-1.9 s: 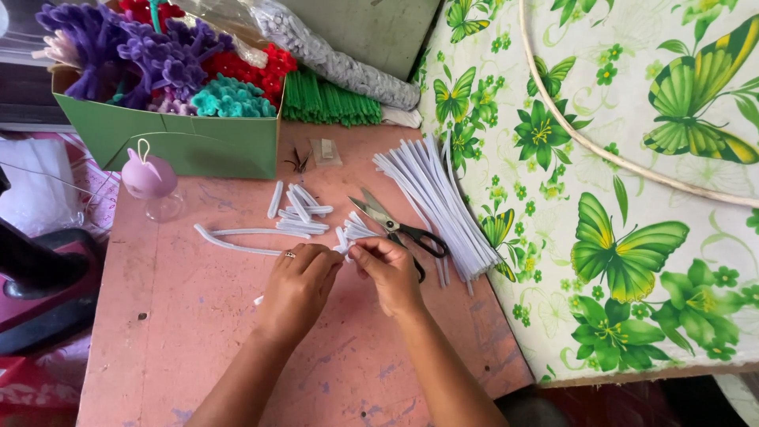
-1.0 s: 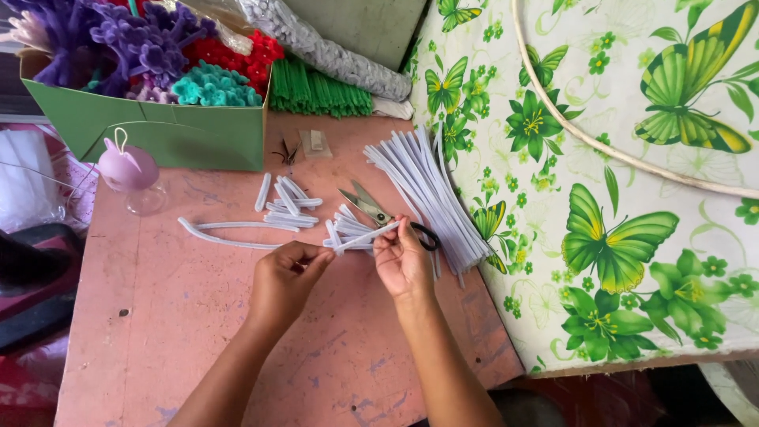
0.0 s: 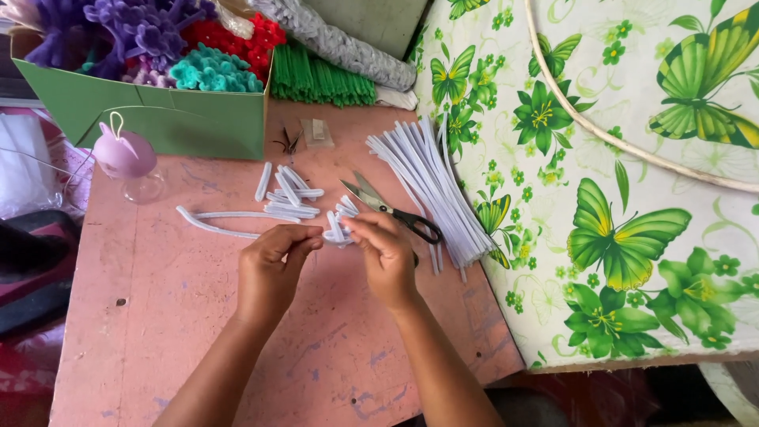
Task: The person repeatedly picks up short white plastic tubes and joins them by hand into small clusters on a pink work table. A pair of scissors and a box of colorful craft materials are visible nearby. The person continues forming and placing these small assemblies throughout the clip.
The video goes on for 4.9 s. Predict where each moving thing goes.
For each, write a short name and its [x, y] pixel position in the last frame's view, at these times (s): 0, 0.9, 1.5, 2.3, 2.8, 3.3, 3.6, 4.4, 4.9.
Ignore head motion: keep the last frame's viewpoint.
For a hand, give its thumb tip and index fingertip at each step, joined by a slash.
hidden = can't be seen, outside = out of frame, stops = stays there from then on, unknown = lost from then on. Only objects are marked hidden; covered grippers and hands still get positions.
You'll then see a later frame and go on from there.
white pipe cleaner: [338, 241] [321, 232] [320, 231] [358, 220] hidden hidden hidden hidden hidden
white pipe cleaner: [221, 230] [221, 230] [221, 230] [214, 234] [278, 252] [295, 257] [294, 256] [343, 226] [324, 241]
left hand: [320, 237]/[319, 233] [294, 225]/[297, 222] [294, 224]/[297, 225] [260, 242]/[259, 238] [332, 243]/[333, 240] [321, 246]/[324, 245] [323, 244]/[324, 242] [307, 231]/[309, 224] [323, 238]/[321, 230]
right hand: [350, 230]/[340, 220] [324, 248]/[331, 222] [333, 241]/[337, 227] [358, 226]/[367, 209] [341, 233]/[339, 228] [345, 234]/[348, 214] [349, 233]/[357, 205] [390, 212]/[390, 208] [327, 242]/[326, 234]

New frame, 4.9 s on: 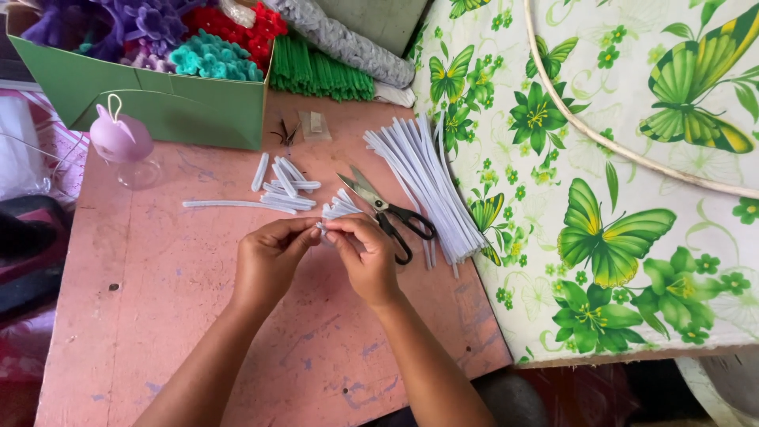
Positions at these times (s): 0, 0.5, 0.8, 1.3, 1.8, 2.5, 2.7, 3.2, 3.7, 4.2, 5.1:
white pipe cleaner: [323, 230] [321, 232] [315, 225] [312, 223] [310, 221] [308, 221] [308, 222] [305, 223] [350, 211] hidden hidden
white pipe cleaner: [238, 203] [238, 203] [238, 203] [238, 203] [238, 203] [238, 203] [238, 203] [238, 203] [251, 216] [317, 224] [339, 220]
left hand: [320, 230]/[318, 221] [315, 224]/[314, 220] [295, 216]/[297, 215] [292, 216]/[296, 218] [284, 213]/[286, 216] [286, 216]/[290, 216] [285, 214]/[288, 216] [281, 215]/[285, 217] [240, 224]/[239, 219] [305, 231]/[301, 231] [308, 229]/[307, 226]
right hand: [324, 233]/[323, 224] [320, 238]/[319, 224] [321, 238]/[317, 218] [323, 233]/[325, 219] [323, 235]/[327, 218] [322, 233]/[322, 222] [321, 236]/[321, 223] [325, 233]/[320, 229] [362, 216]/[365, 200] [356, 220]/[358, 212] [390, 204]/[390, 204]

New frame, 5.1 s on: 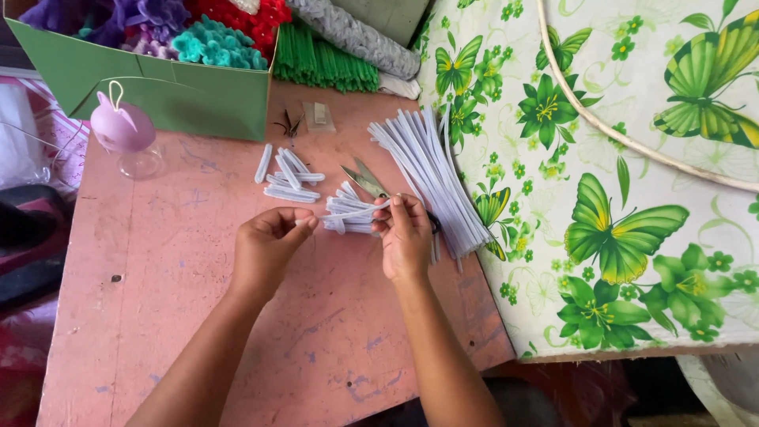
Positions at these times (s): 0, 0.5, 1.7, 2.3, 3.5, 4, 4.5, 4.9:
white pipe cleaner: [344, 215] [324, 223] [320, 218] [310, 219] [324, 195] [337, 208] [346, 213] [352, 214]
left hand: [312, 223]/[311, 220] [324, 224]/[322, 217] [291, 209]/[294, 210] [291, 210]/[293, 210] [316, 223]/[317, 228] [325, 233]/[320, 236] [322, 231]/[322, 235] [321, 229]/[320, 227]
right hand: [395, 198]/[395, 199] [327, 225]/[326, 218] [328, 229]/[334, 214] [329, 230]/[341, 206] [358, 214]/[358, 210] [320, 238]/[330, 233] [327, 230]/[332, 225] [333, 229]/[338, 235]

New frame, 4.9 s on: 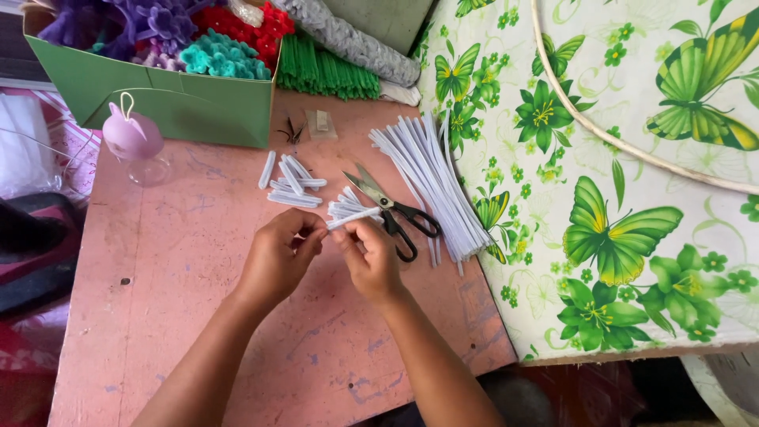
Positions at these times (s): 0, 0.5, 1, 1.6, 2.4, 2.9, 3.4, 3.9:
white pipe cleaner: [352, 217] [338, 214] [356, 222] [343, 215] [339, 211] [344, 221] [331, 230] [323, 232]
short folded white pipe cleaner: [333, 231] [329, 232] [334, 232] [332, 233] [333, 226] [338, 232] [331, 239] [320, 244]
right hand: [334, 232]/[339, 238] [327, 233]/[327, 225] [332, 233]/[337, 239] [326, 236]/[327, 223] [343, 225]/[346, 215] [356, 218]/[363, 212] [337, 233]/[331, 223] [325, 239]/[325, 224]

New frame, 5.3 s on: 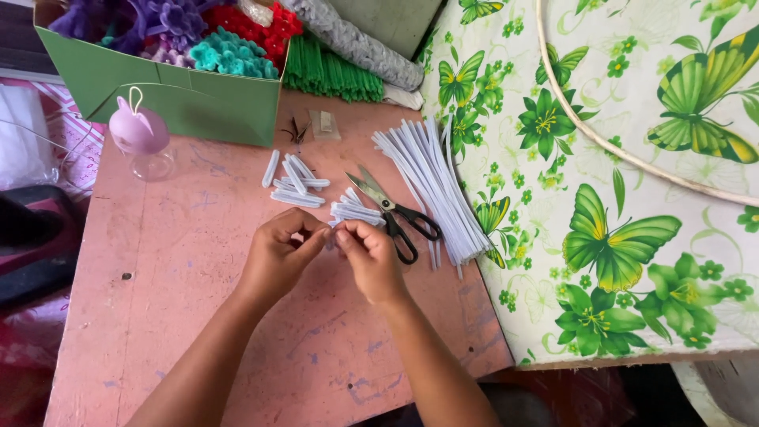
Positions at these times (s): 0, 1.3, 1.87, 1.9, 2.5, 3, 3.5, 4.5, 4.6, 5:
white pipe cleaner: [332, 235] [329, 214] [331, 225] [330, 225] [323, 223] [320, 221] [323, 221] [322, 216] [291, 201] [259, 186]
short folded white pipe cleaner: [332, 241] [332, 224] [334, 224] [334, 223] [326, 222] [324, 220] [326, 220] [326, 216] [295, 201] [263, 187]
left hand: [331, 233]/[330, 237] [323, 219]/[320, 218] [336, 233]/[332, 230] [337, 233]/[332, 230] [335, 222]/[331, 226] [331, 223]/[329, 231] [332, 225]/[330, 228] [327, 220]/[325, 227] [299, 207]/[296, 212] [261, 171]/[250, 165]
right hand: [335, 232]/[327, 236] [330, 228]/[332, 215] [336, 229]/[340, 220] [335, 230]/[337, 219] [331, 232]/[333, 224] [330, 240]/[330, 230] [336, 234]/[335, 235] [329, 234]/[334, 222] stops

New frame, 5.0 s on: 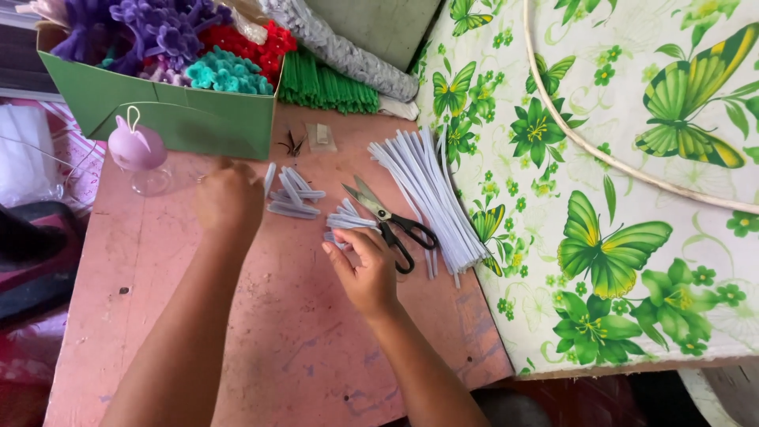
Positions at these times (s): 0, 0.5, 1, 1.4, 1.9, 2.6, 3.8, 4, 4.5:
white pipe cleaner: [256, 199] [219, 182] stops
short folded white pipe cleaner: [260, 200] [223, 184] stops
folded white pipe cleaner: [268, 179] [322, 204] [352, 249] [320, 209] [333, 217] [339, 233] [349, 232] [352, 246] [339, 226]
short folded white pipe cleaner: [336, 240] [341, 238] [368, 226] [337, 232] [333, 237] [324, 251] [327, 245] [331, 251] [326, 244]
left hand: [260, 183]/[249, 178] [310, 229]/[314, 226] [338, 270]/[338, 272] [315, 239]/[315, 243] [328, 246]/[325, 252] [324, 253]/[324, 261] [322, 245]/[322, 247] [321, 245]/[322, 246] [320, 250]/[319, 253]
right hand: [323, 245]/[334, 233] [340, 236]/[343, 220] [361, 228]/[373, 224] [347, 233]/[347, 226] [323, 252]/[330, 250] [321, 256]/[323, 248] [325, 249]/[328, 247] [330, 249]/[331, 252] [322, 250]/[328, 238]

